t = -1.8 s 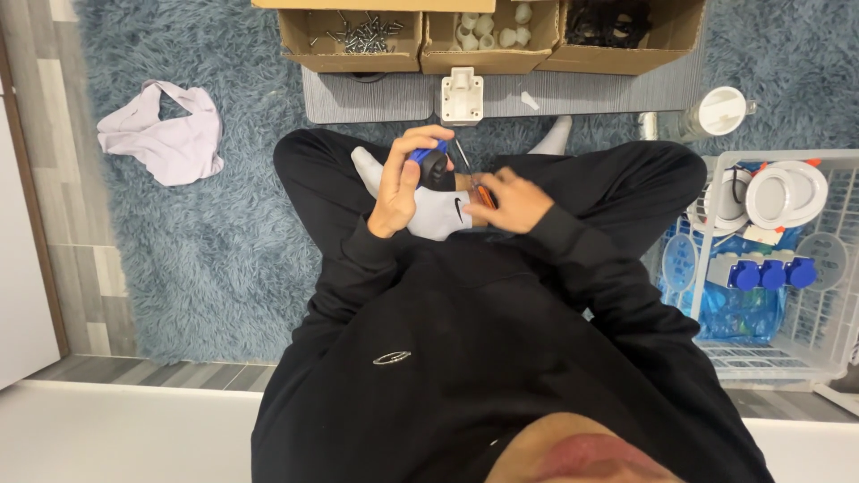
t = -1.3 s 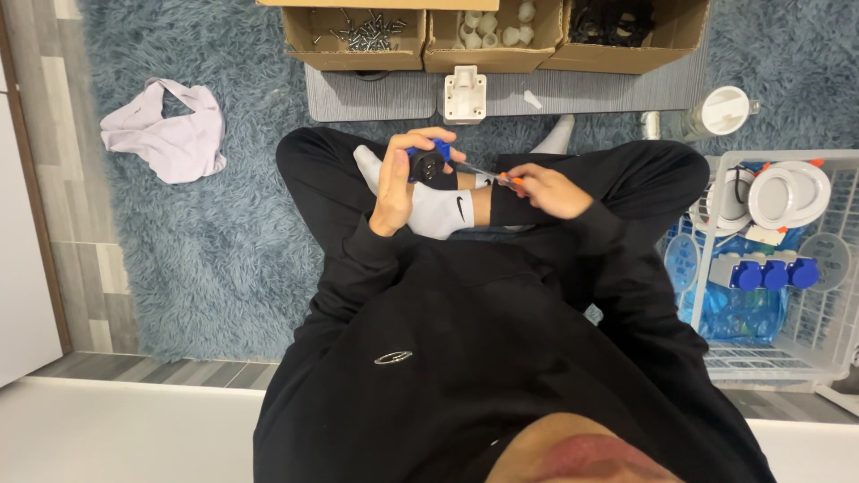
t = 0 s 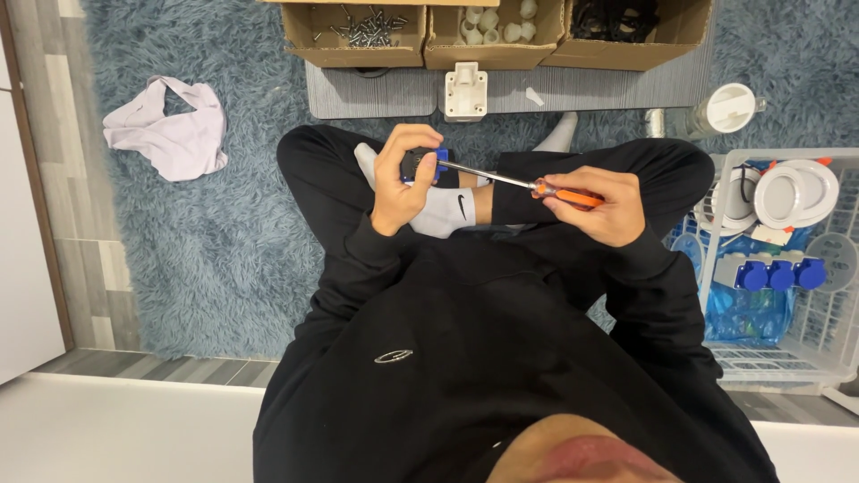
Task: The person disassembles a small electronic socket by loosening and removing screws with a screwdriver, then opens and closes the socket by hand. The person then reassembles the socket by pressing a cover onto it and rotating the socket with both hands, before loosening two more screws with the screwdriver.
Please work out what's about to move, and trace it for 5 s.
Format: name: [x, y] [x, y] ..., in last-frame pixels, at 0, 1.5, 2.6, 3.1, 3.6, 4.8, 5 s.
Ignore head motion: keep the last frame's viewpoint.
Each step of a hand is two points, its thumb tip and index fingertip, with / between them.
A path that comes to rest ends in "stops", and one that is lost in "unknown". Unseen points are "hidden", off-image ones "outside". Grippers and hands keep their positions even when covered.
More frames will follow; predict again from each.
orange-handled screwdriver: [523, 185] [506, 188] stops
left hand: [430, 151]/[437, 144] [431, 141]/[433, 155] [432, 134]/[429, 144] [442, 137]/[433, 149] [441, 135]/[432, 148] [455, 145]/[433, 142] [455, 146]/[434, 142]
right hand: [544, 196]/[545, 179] [523, 202]/[523, 184] [522, 203]/[521, 186] [526, 204]/[513, 199] [521, 196]/[514, 192] [522, 205]/[526, 190] [524, 206]/[528, 191]

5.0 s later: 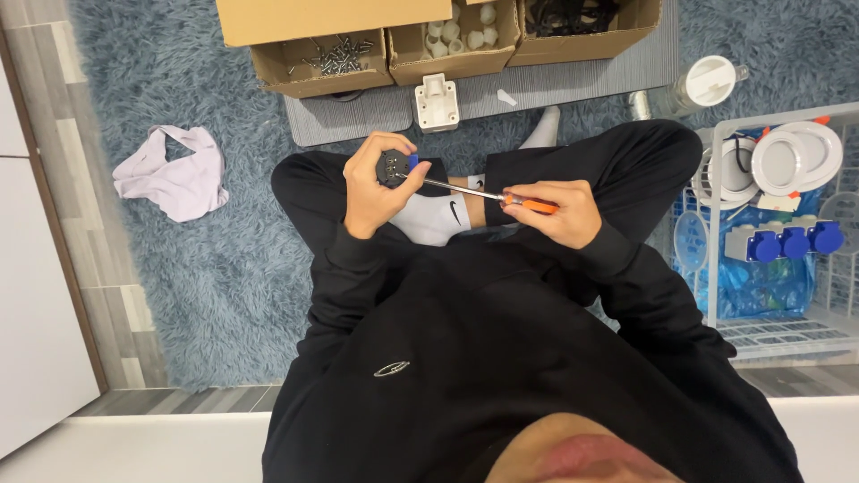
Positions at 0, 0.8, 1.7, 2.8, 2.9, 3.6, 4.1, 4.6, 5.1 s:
blue and black socket with hinged lid: [396, 168] [395, 165] [408, 179] [459, 205] [461, 208] [467, 220] [474, 220] [475, 216] [465, 211]
orange-handled screwdriver: [482, 193] [478, 199] [476, 164] [440, 176] stops
left hand: [427, 158]/[407, 156] [422, 146]/[415, 161] [433, 193]/[421, 163] [445, 184]/[479, 191] [448, 190]/[484, 201] [448, 190]/[479, 213] [455, 196]/[486, 224] [457, 190]/[479, 231] [449, 177]/[477, 191]
right hand: [506, 207]/[508, 192] [502, 215]/[500, 197] [497, 186]/[483, 172] [449, 232]/[453, 178] [448, 225]/[452, 180] [482, 235]/[464, 201] [504, 183]/[483, 204] [506, 174]/[491, 201] [456, 241]/[465, 191]

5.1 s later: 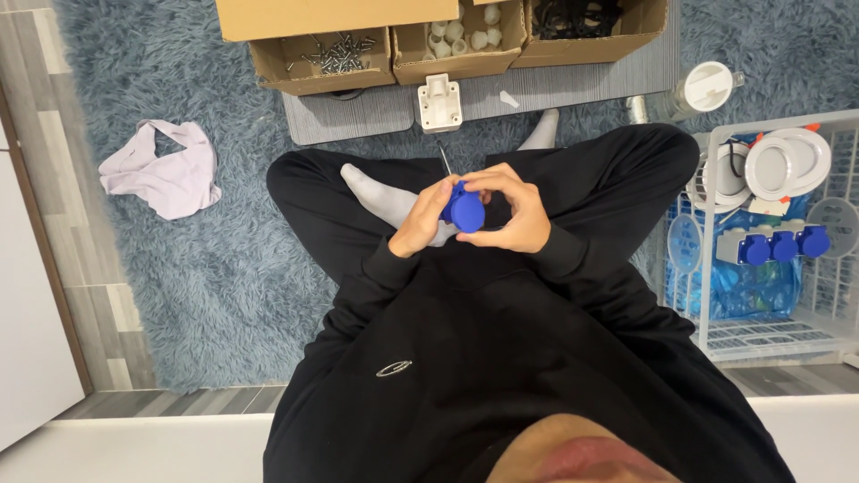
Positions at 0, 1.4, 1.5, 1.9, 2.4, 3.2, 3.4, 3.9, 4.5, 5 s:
blue and black socket with hinged lid: [464, 209] [457, 193] [457, 192] [459, 188] [457, 188] stops
left hand: [449, 174]/[477, 189] [477, 216]/[466, 160] [476, 214]/[464, 161] [470, 208]/[460, 164] [449, 180]/[466, 162] [463, 202]/[456, 160] [453, 189]/[456, 160] [452, 188]/[452, 157] [459, 194]/[457, 162] [460, 198]/[450, 151]
right hand: [455, 239]/[465, 189] [472, 197]/[473, 158] [472, 201]/[473, 160] [474, 192]/[473, 168] [470, 191]/[460, 179] [473, 194]/[468, 167] [470, 197]/[467, 171] [474, 193]/[471, 171] stops

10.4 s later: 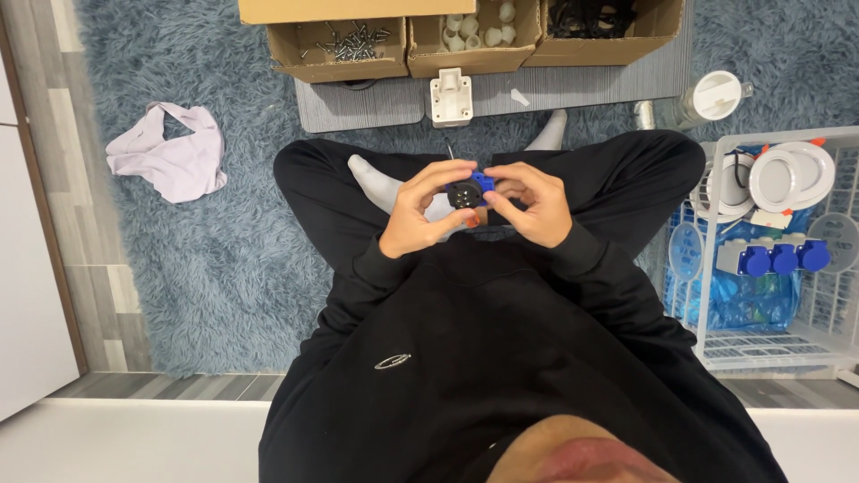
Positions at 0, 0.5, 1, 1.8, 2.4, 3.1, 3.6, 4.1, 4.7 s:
blue and black socket with hinged lid: [468, 190] [468, 185] [466, 185] [464, 183] [466, 185] [465, 186] [390, 61] hidden hidden
left hand: [474, 213]/[471, 169] [467, 198]/[466, 165] [455, 188]/[468, 160] [468, 200]/[463, 156] [455, 186]/[463, 158] [475, 204]/[469, 163] [408, 88]/[383, 32] outside/[331, 23] [474, 105]/[425, 62]
right hand: [489, 195]/[487, 170] [484, 199]/[483, 169] [480, 200]/[481, 178] [485, 189]/[481, 169] [488, 184]/[483, 168] [483, 186]/[479, 164] [494, 153]/[492, 146] [479, 158]/[479, 150] [519, 106]/[522, 97]

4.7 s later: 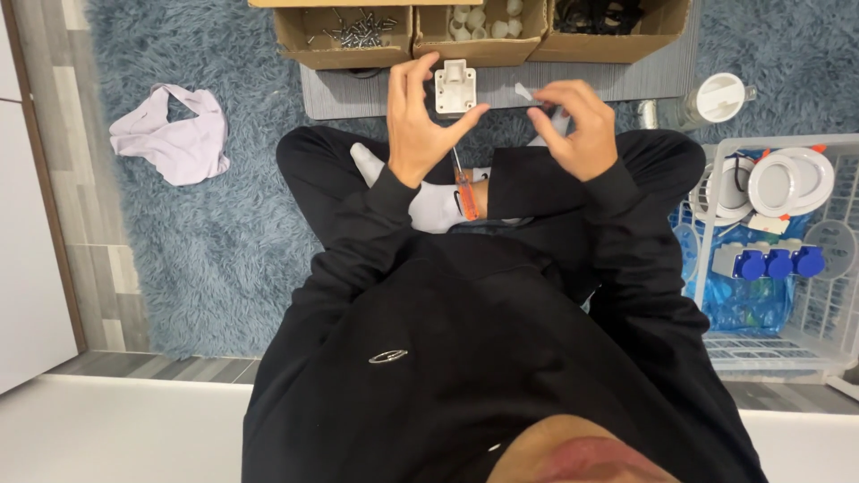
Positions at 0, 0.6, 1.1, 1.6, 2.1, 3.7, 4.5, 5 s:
white square socket housing: [455, 89] [452, 92] [471, 91] [475, 93] [479, 93] [476, 114] [470, 104] [474, 105]
small white strip: [523, 91] hidden hidden [510, 91] [499, 88] hidden hidden hidden
left hand: [485, 105]/[438, 59] [481, 104]/[446, 67] [483, 112]/[471, 61] [487, 116]/[464, 85] [495, 118]/[476, 82] [502, 126]/[479, 92] [492, 123]/[480, 78] [490, 124]/[477, 80]
right hand: [531, 108]/[535, 98] [514, 108]/[517, 91] [532, 102]/[530, 102] [535, 92]/[528, 86] [521, 93]/[513, 84] [515, 107]/[510, 108] [490, 83]/[482, 82] [492, 84]/[483, 82]

